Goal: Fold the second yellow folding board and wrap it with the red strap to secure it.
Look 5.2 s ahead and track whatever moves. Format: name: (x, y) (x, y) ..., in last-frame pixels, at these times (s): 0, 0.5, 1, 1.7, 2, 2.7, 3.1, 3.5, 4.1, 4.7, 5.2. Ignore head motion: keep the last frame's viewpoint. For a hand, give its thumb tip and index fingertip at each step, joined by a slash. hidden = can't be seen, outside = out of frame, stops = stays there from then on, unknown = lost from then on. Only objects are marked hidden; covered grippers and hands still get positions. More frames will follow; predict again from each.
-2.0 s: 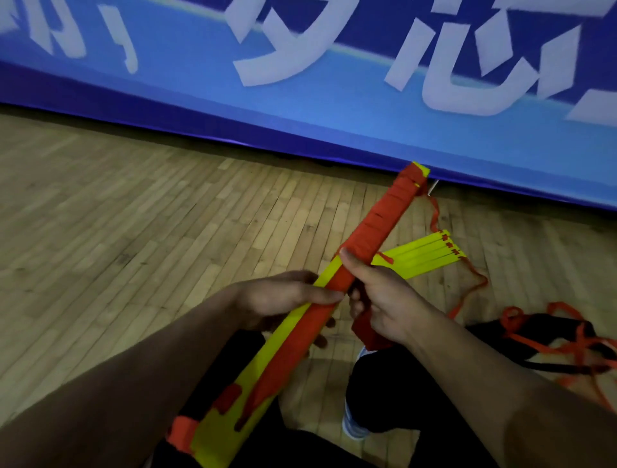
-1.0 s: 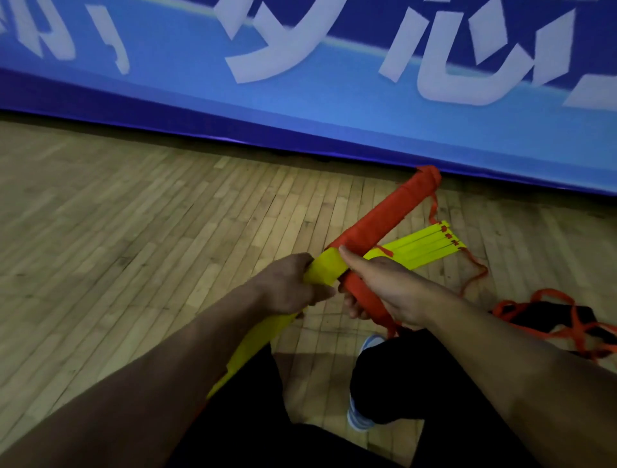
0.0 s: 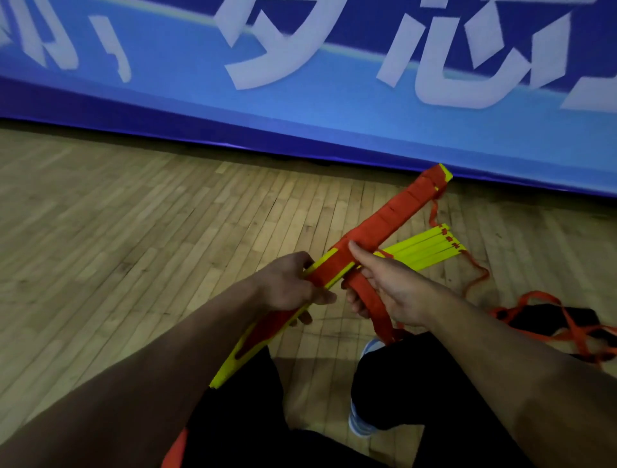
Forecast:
yellow folding slat board: (333, 265) (352, 263) (342, 271) (328, 234) (322, 243) (312, 285) (302, 286) (299, 305) (302, 300) (301, 297) (307, 301)
long red strap: (374, 307) (362, 310) (366, 315) (366, 304) (381, 301) (369, 313) (359, 308) (378, 319) (379, 314) (394, 314) (389, 324)
left hand: (334, 295)/(320, 275) (344, 277)/(333, 266) (328, 305)/(326, 266) (335, 255)/(333, 223) (329, 258)/(322, 242) (317, 312)/(329, 244) (311, 297)/(319, 257) (316, 296)/(325, 265) (320, 302)/(327, 279) (323, 303)/(318, 260) (344, 330)/(334, 248)
right hand: (345, 240)/(340, 285) (337, 253)/(336, 270) (335, 249)/(334, 282) (351, 227)/(329, 254) (337, 235)/(339, 255) (337, 278)/(334, 287) (343, 281)/(331, 279) (343, 257)/(350, 276) (348, 252)/(351, 271) (360, 276)/(360, 283) (354, 257)/(356, 286)

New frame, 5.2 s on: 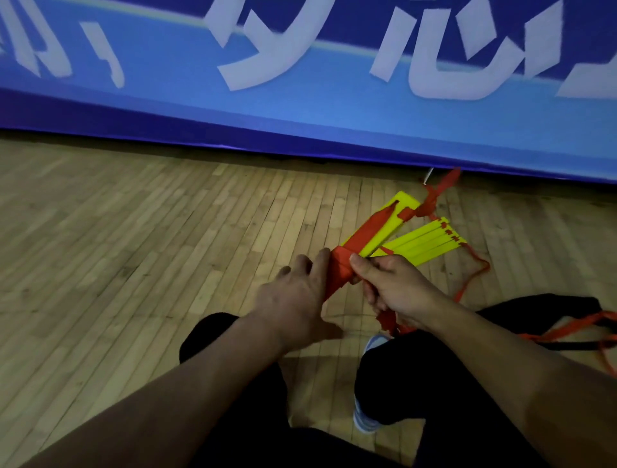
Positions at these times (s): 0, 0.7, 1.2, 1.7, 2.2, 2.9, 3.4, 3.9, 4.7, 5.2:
long red strap: (387, 318) (383, 316) (387, 308) (391, 305) (388, 308) (397, 317) (388, 318) (388, 318) (390, 315) (404, 315)
left hand: (342, 327)/(329, 245) (339, 332)/(327, 255) (319, 303)/(338, 260) (325, 304)/(342, 259) (327, 303)/(338, 235) (323, 306)/(333, 238) (325, 305)/(321, 243) (339, 318)/(325, 253) (343, 326)/(331, 250) (333, 310)/(339, 251)
right hand: (350, 253)/(353, 282) (349, 251)/(357, 277) (356, 258)/(362, 272) (357, 267)/(360, 274) (352, 264)/(357, 278) (353, 252)/(355, 264) (347, 247)/(348, 265) (356, 247)/(355, 266) (367, 241)/(372, 268) (371, 254)/(377, 269)

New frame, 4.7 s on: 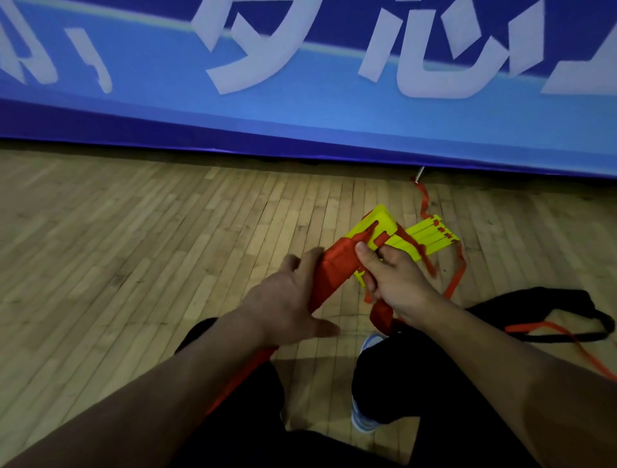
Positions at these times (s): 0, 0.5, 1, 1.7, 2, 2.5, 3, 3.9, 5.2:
yellow folding slat board: (299, 309) (296, 308) (293, 300) (295, 305) (278, 324) (281, 306) (281, 305) (278, 317) (288, 311)
long red strap: (382, 315) (396, 314) (395, 311) (391, 311) (386, 316) (405, 314) (399, 310) (386, 309) (373, 308)
left hand: (335, 327)/(322, 252) (325, 312)/(329, 253) (314, 308)/(316, 254) (318, 304)/(325, 263) (320, 301)/(329, 264) (307, 303)/(313, 244) (339, 293)/(314, 253) (347, 301)/(318, 240) (326, 317)/(311, 259)
right hand: (357, 241)/(363, 269) (362, 254)/(367, 269) (360, 251)/(364, 264) (358, 252)/(362, 258) (356, 261)/(363, 271) (352, 248)/(385, 226) (352, 240)/(359, 266) (344, 231)/(357, 261) (351, 227)/(350, 258)

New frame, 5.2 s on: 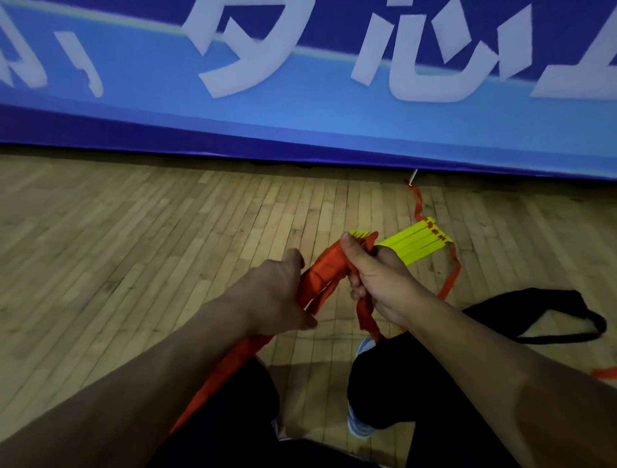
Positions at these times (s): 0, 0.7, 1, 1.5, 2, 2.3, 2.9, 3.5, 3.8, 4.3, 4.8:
yellow folding slat board: (280, 318) (258, 306) (255, 305) (257, 304) (273, 307) (270, 295) (276, 302) (286, 303) (292, 312) (275, 298) (289, 304)
long red strap: (365, 314) (357, 302) (364, 298) (359, 299) (367, 315) (365, 309) (363, 303) (362, 325) (368, 331) (374, 319) (363, 316)
left hand: (319, 323)/(303, 264) (287, 302)/(279, 242) (291, 294)/(277, 218) (294, 292)/(285, 228) (295, 315)/(294, 240) (292, 297)/(297, 258) (302, 305)/(299, 255) (312, 302)/(306, 249) (334, 310)/(323, 275) (309, 296)/(298, 247) (316, 313)/(305, 249)
right hand: (343, 232)/(342, 263) (324, 246)/(324, 256) (323, 242)/(315, 256) (332, 251)/(331, 255) (334, 247)/(336, 262) (335, 241)/(334, 249) (343, 248)/(342, 262) (345, 249)/(341, 265) (356, 247)/(353, 270) (348, 262)/(343, 277) (336, 243)/(338, 260)

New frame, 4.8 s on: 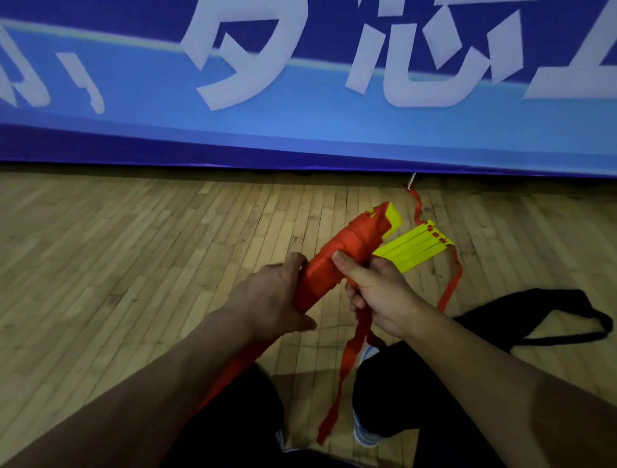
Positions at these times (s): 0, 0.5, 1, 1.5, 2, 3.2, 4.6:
yellow folding slat board: (289, 314) (290, 332) (290, 319) (286, 321) (285, 333) (286, 324) (293, 324)
long red strap: (362, 323) (359, 334) (359, 333) (358, 333) (356, 341) (359, 331) (356, 337)
left hand: (316, 322)/(304, 258) (331, 348)/(309, 280) (322, 334)/(305, 265) (316, 336)/(304, 270) (321, 350)/(305, 289) (314, 323)/(309, 293) (315, 335)/(329, 264)
right hand: (334, 251)/(337, 268) (338, 256)/(347, 290) (332, 253)/(340, 283) (336, 261)/(338, 285) (327, 265)/(339, 291) (326, 261)/(332, 285) (331, 277)/(327, 291)

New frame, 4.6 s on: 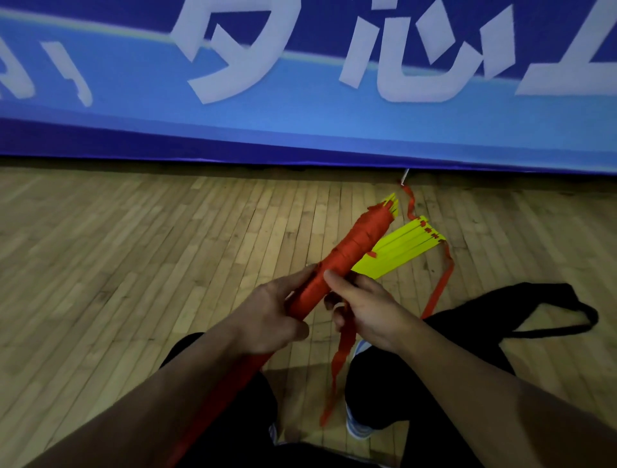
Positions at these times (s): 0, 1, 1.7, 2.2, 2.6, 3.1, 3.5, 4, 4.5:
yellow folding slat board: (284, 318) (292, 310) (270, 311) (279, 303) (284, 308) (301, 300) (304, 310) (322, 296) (344, 284)
long red strap: (347, 330) (329, 337) (331, 340) (332, 343) (337, 340) (345, 345) (357, 338) (374, 330) (397, 322)
left hand: (306, 329)/(321, 258) (332, 326)/(330, 297) (303, 328)/(279, 280) (298, 332)/(283, 261) (310, 339)/(288, 280) (311, 334)/(302, 271) (333, 329)/(316, 290) (342, 330)/(318, 284) (369, 306)/(344, 257)
right hand: (322, 271)/(318, 285) (313, 248)/(304, 259) (303, 274)/(318, 287) (292, 266)/(302, 281) (307, 264)/(314, 286) (315, 260)/(326, 279) (335, 261)/(338, 282) (337, 248)/(355, 275) (373, 247)/(381, 262)

